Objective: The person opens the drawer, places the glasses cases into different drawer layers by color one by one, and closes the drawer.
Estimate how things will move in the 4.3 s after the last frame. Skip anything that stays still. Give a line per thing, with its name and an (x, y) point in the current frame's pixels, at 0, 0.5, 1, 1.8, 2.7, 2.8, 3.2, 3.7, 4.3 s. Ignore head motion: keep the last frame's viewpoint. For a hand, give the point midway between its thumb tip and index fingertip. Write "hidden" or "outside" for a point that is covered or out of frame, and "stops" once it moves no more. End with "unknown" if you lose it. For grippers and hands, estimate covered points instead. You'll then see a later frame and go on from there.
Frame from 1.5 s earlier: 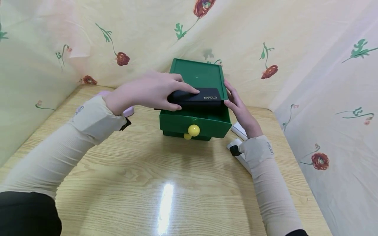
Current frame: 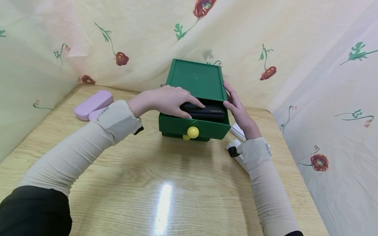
left hand: (203, 113) (202, 114) (200, 114) (198, 106) (200, 123) (200, 126) (200, 138) (198, 141) (201, 138)

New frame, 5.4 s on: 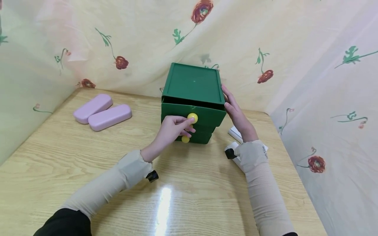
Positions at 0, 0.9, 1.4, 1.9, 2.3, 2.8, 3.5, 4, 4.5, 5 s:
green drawer with yellow knob: (195, 130) (195, 130) (195, 130) (195, 130) (195, 130) (190, 125) (189, 127) (188, 132) stops
left hand: (201, 122) (201, 115) (198, 119) (194, 130) (193, 132) (196, 129) (196, 132) (196, 138) (195, 141) (194, 141)

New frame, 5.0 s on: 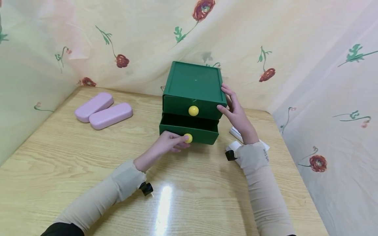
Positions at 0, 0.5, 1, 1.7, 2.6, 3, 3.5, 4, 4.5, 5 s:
green drawer with yellow knob: (189, 133) (188, 134) (189, 135) (188, 140) (187, 145) (187, 147) stops
left hand: (195, 140) (193, 142) (194, 145) (194, 153) (193, 160) (194, 164) (194, 165) (187, 164) (167, 155) (143, 133)

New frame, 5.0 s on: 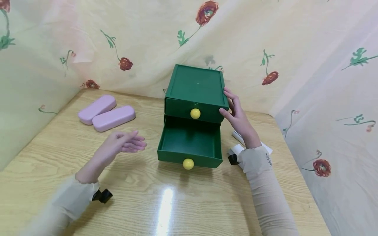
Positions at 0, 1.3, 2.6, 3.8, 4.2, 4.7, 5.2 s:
lilac glasses case: (114, 118) (115, 118) (117, 120) (145, 122) (170, 128) (193, 133) (196, 136)
left hand: (146, 135) (126, 115) (127, 119) (153, 124) (176, 131) (198, 136) (202, 138)

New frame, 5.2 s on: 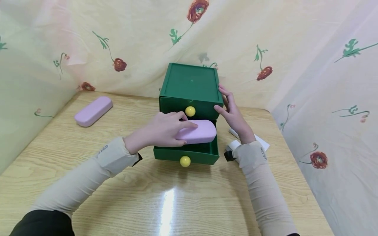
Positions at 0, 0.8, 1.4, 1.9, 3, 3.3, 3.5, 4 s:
lilac glasses case: (190, 133) (188, 133) (188, 133) (188, 133) (187, 126) stops
left hand: (197, 136) (196, 135) (195, 136) (190, 137) (190, 128) (190, 126) (189, 127) (186, 130)

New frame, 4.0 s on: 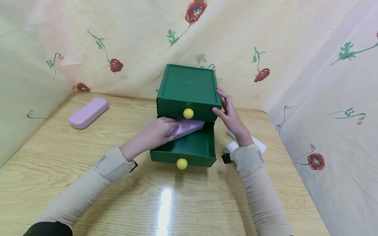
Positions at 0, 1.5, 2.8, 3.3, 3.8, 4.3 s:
left hand: (184, 131) (123, 118) (97, 110) (97, 111) (96, 113) (96, 121)

